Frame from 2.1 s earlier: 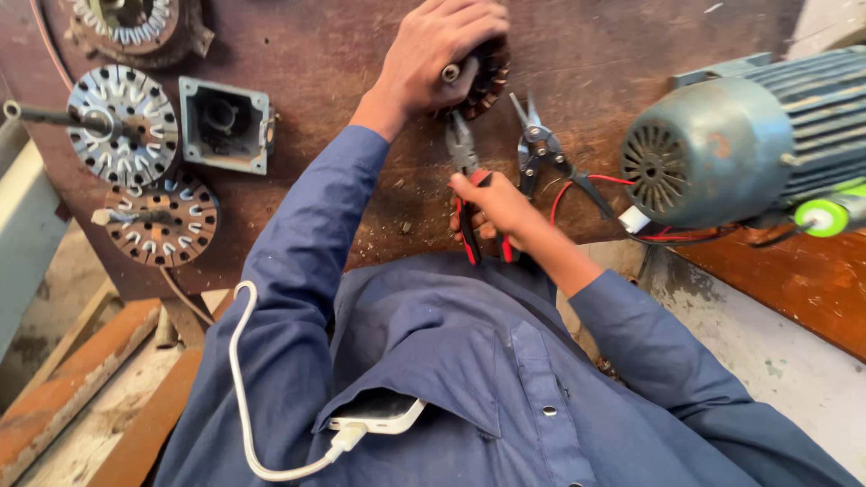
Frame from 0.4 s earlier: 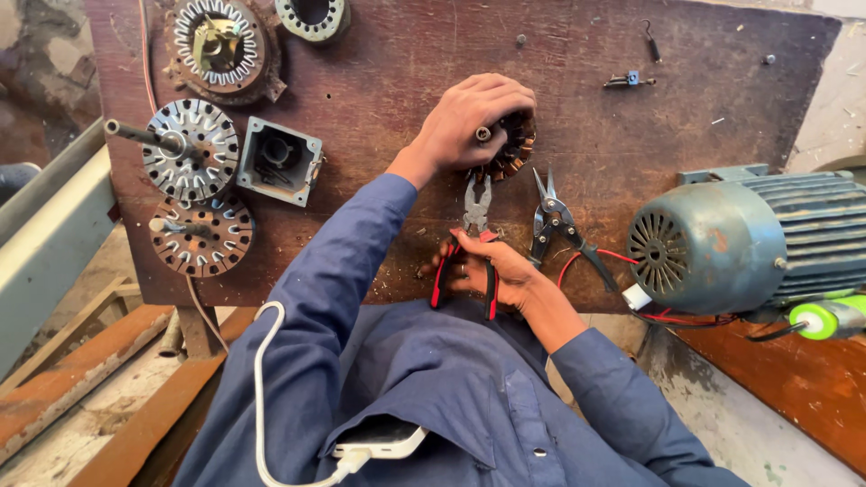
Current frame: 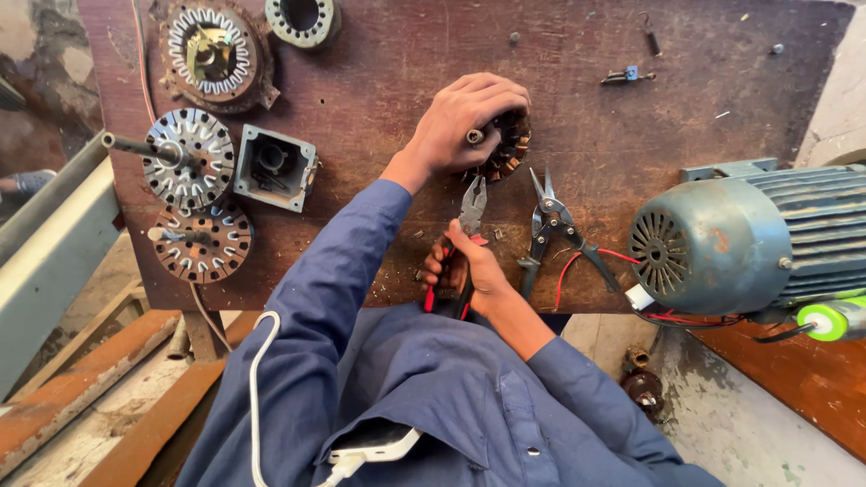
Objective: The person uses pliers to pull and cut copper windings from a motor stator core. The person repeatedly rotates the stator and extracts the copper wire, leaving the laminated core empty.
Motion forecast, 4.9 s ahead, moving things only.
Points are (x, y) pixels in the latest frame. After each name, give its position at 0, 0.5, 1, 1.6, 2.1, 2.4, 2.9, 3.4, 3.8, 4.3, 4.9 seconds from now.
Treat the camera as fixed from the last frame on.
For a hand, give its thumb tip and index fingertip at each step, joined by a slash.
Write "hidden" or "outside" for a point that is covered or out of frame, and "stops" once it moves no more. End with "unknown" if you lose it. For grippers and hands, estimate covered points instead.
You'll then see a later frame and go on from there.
copper-wound stator with shaft: (490, 142) (486, 146) (488, 151) (489, 164) (481, 144) (478, 145) (480, 140) (479, 159) stops
red and black handled pliers: (464, 238) (466, 252) (476, 252) (475, 254) (464, 239) (454, 242) (458, 240) (460, 256) (463, 254) (470, 254) (479, 260)
left hand: (491, 135)/(518, 109) (489, 140)/(523, 109) (492, 147)/(523, 128) (496, 154)/(529, 133) (483, 132)/(514, 107) (482, 130)/(508, 103) (483, 125)/(506, 94) (483, 146)/(506, 119) (485, 147)/(509, 122) (487, 149)/(510, 123) (489, 155)/(511, 127)
right hand: (468, 219)/(453, 257) (461, 252)/(440, 247) (472, 246)/(444, 257) (476, 236)/(454, 269) (457, 237)/(446, 249) (450, 236)/(426, 251) (453, 236)/(429, 239) (457, 252)/(431, 253) (457, 252)/(437, 251) (475, 248)/(452, 247) (466, 262)/(450, 263)

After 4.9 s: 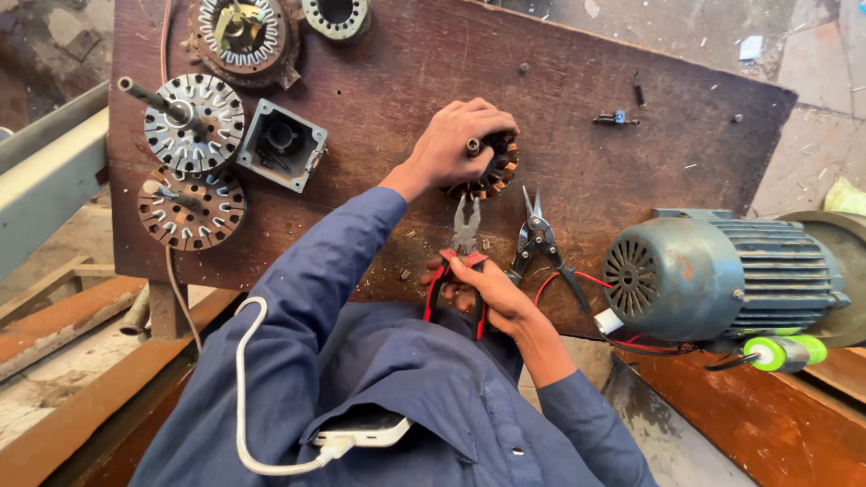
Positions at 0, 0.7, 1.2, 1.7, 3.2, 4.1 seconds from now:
red and black handled pliers: (461, 257) (495, 259) (489, 254) (469, 258) (450, 247) (447, 243)
left hand: (487, 154)/(511, 129) (508, 154)/(510, 130) (494, 147)/(497, 111) (490, 138)/(500, 113) (486, 146)/(513, 122) (488, 149)/(514, 127)
right hand: (449, 257)/(432, 258) (478, 260)/(472, 264) (476, 255)/(472, 258) (457, 259)/(449, 260) (443, 241)/(429, 251) (447, 242)/(431, 246)

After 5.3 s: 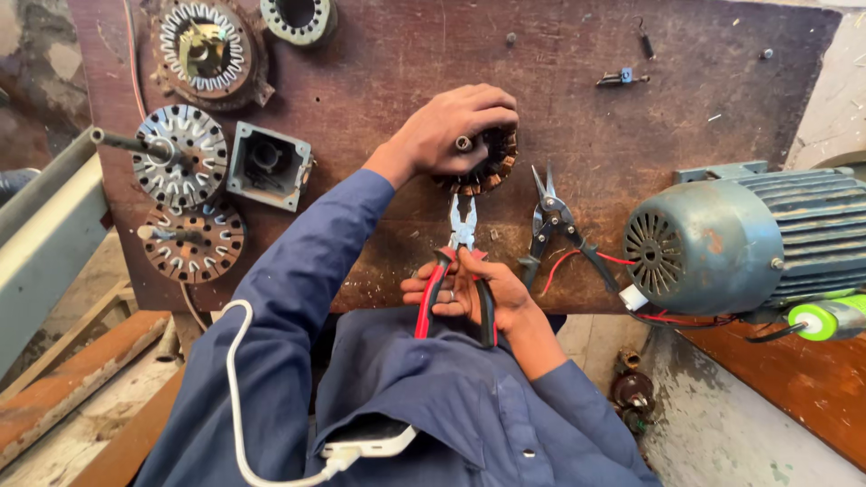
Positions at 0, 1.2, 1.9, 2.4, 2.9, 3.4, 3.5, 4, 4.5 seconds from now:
right hand: (467, 244)/(427, 268) (456, 237)/(451, 261) (455, 235)/(433, 238) (437, 239)/(432, 251) (441, 252)/(422, 258) (460, 249)/(432, 251) (462, 247)/(432, 252) (470, 245)/(433, 273) (471, 237)/(435, 264)

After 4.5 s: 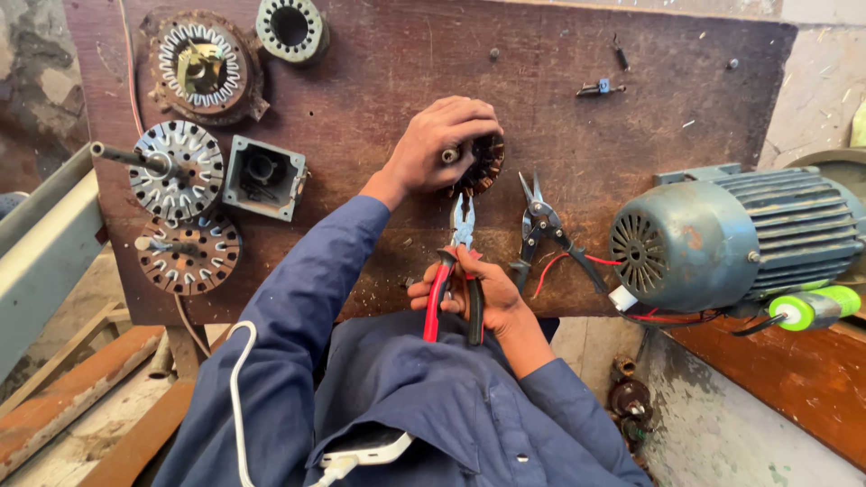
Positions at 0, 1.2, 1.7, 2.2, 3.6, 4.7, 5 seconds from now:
red and black handled pliers: (459, 256) (449, 249) (448, 250) (457, 250) (454, 254) (440, 248) (444, 242)
right hand: (463, 241)/(428, 269) (446, 242)/(428, 250) (442, 241)/(419, 251) (451, 236)/(429, 247) (440, 262)/(417, 263) (434, 242)/(409, 244) (435, 237)/(413, 246)

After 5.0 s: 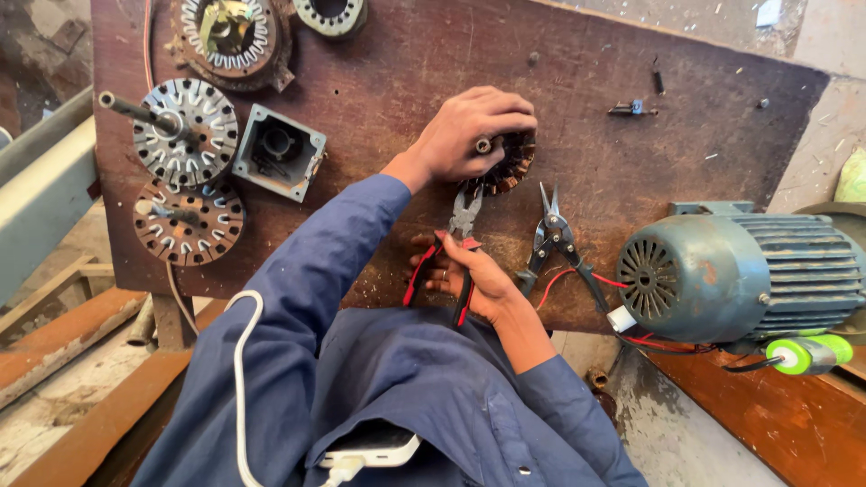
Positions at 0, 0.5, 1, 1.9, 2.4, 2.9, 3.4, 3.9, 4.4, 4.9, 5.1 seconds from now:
red and black handled pliers: (455, 242) (459, 246) (460, 250) (460, 251) (463, 248) (486, 254) (479, 244) (452, 246) (471, 239) (465, 246) (462, 256)
left hand: (497, 154)/(530, 125) (498, 154)/(529, 128) (502, 156)/(536, 143) (492, 154)/(526, 133) (492, 148)/(524, 129) (498, 156)/(526, 135) (497, 147)/(524, 130) (496, 145)/(519, 125) (497, 140)/(520, 116) (495, 148)/(522, 127) (499, 155)/(517, 144)
right hand: (447, 236)/(422, 242) (464, 238)/(432, 252) (461, 246)/(421, 256) (460, 243)/(428, 251) (468, 238)/(422, 261) (484, 234)/(440, 271) (465, 241)/(465, 262) (445, 248)/(424, 254) (461, 231)/(442, 233) (463, 231)/(457, 261) (454, 254)/(434, 266)

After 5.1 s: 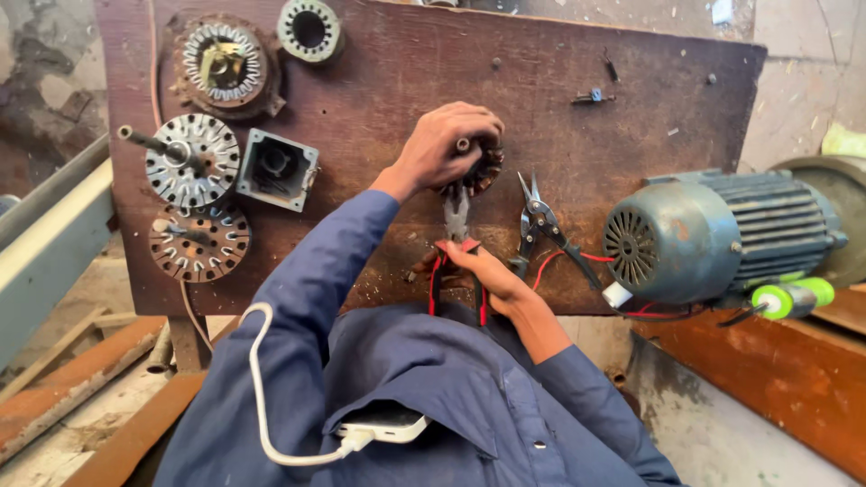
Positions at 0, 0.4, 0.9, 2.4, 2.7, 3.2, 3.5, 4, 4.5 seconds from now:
copper-wound stator with shaft: (467, 158) (453, 195) (454, 197) (453, 186) (454, 183) (456, 184) (455, 181) (457, 170) (461, 153)
red and black handled pliers: (456, 248) (481, 260) (478, 278) (459, 268) (465, 263) (472, 265) (471, 263) (469, 256) (434, 241)
left hand: (476, 149)/(491, 137) (458, 185)/(472, 174) (460, 188)/(471, 176) (460, 175)/(463, 167) (456, 177)/(465, 167) (458, 177)/(466, 165) (458, 174)/(468, 162) (466, 163)/(494, 135) (465, 138)/(467, 101)
right hand: (449, 246)/(431, 261) (482, 255)/(462, 258) (475, 275)/(449, 300) (456, 263)/(438, 267) (458, 261)/(433, 277) (465, 266)/(453, 285) (461, 266)/(456, 282) (451, 257)/(449, 275) (444, 240)/(428, 252)

